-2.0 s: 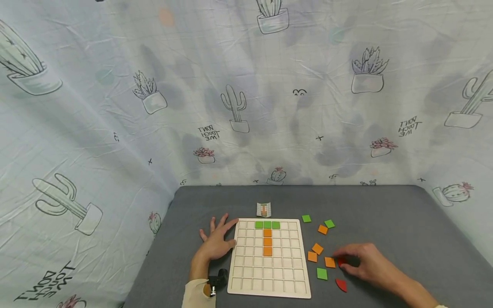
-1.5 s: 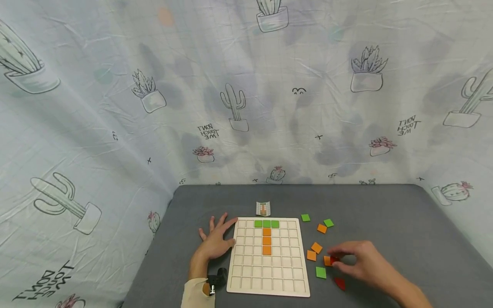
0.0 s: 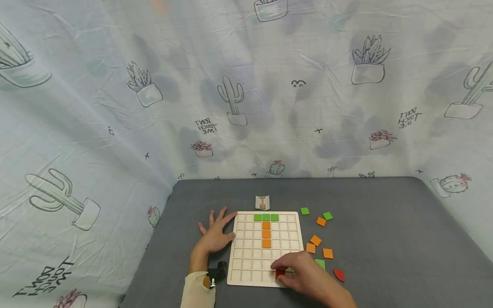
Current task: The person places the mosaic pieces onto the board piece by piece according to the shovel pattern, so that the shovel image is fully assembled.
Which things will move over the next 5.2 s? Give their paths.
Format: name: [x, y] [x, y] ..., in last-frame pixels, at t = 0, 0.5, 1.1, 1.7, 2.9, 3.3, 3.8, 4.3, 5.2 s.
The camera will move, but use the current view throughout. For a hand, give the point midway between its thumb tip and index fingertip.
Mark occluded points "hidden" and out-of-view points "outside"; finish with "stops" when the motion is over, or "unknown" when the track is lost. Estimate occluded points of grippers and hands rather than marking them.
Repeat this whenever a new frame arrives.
red quarter-circle tile: [339, 275] [339, 275] [339, 275] [339, 275] [339, 275] [339, 274] [326, 270] [295, 265] [265, 267]
right hand: [272, 277] [268, 281] [267, 279] [274, 278] [335, 282] [337, 282] [325, 277] [293, 270] [261, 271]

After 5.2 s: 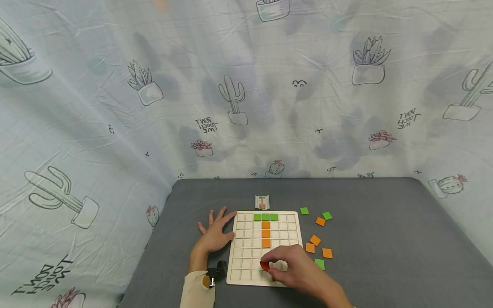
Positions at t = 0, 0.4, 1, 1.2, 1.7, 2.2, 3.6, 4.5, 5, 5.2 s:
red quarter-circle tile: [265, 266] [258, 271] [257, 274] stops
right hand: [261, 270] [256, 274] [251, 280] [250, 280] [254, 277] [287, 270] [330, 253] [324, 256] [327, 254] [322, 255]

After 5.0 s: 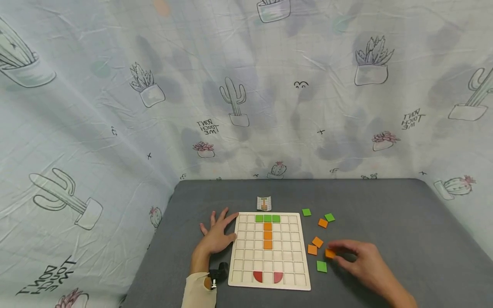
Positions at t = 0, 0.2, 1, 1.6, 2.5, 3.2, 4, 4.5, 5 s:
orange square tile: [330, 254] [325, 254] [299, 246] [281, 245] [269, 253] stops
right hand: [329, 256] [325, 257] [298, 250] [281, 247] [265, 255] [264, 257] [264, 256] [276, 256] [305, 255]

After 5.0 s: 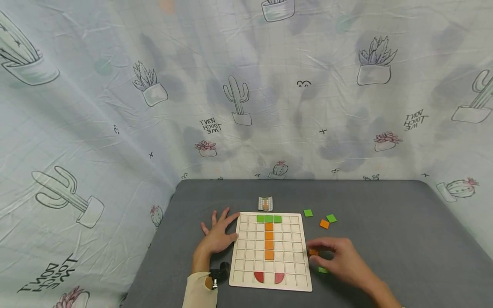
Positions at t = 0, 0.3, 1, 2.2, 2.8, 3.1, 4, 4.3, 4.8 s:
orange square tile: [319, 243] [319, 243] [319, 243] [324, 243] [312, 251] [308, 251] [290, 243] [286, 245] [280, 250]
right hand: [306, 255] [319, 250] [317, 244] [323, 245] [312, 254] [308, 253] [290, 246] [284, 248] [278, 253]

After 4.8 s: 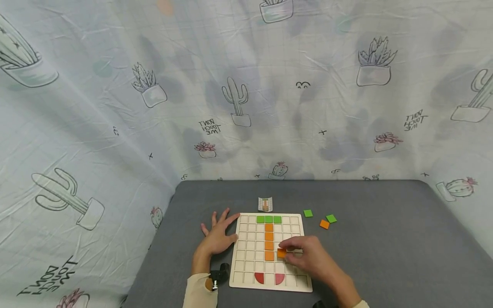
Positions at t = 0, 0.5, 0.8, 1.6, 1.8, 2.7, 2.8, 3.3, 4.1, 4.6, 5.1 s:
right hand: [279, 255] [277, 258] [276, 258] [285, 258] [296, 259] [329, 253] [329, 252] [323, 250] [313, 251] stops

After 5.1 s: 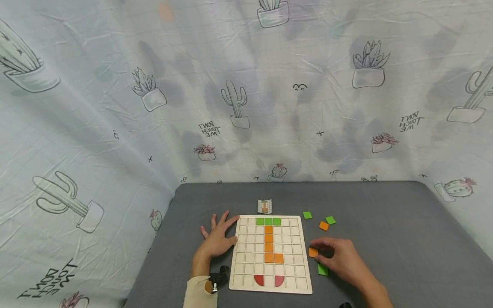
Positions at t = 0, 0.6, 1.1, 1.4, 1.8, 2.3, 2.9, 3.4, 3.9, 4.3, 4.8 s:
orange square tile: [313, 252] [314, 248] [300, 243] [291, 243] [278, 248] [269, 253] [261, 255] stops
right hand: [311, 255] [312, 250] [300, 246] [291, 246] [278, 250] [267, 255] [258, 259] [255, 259] [254, 262] [256, 258] [278, 255]

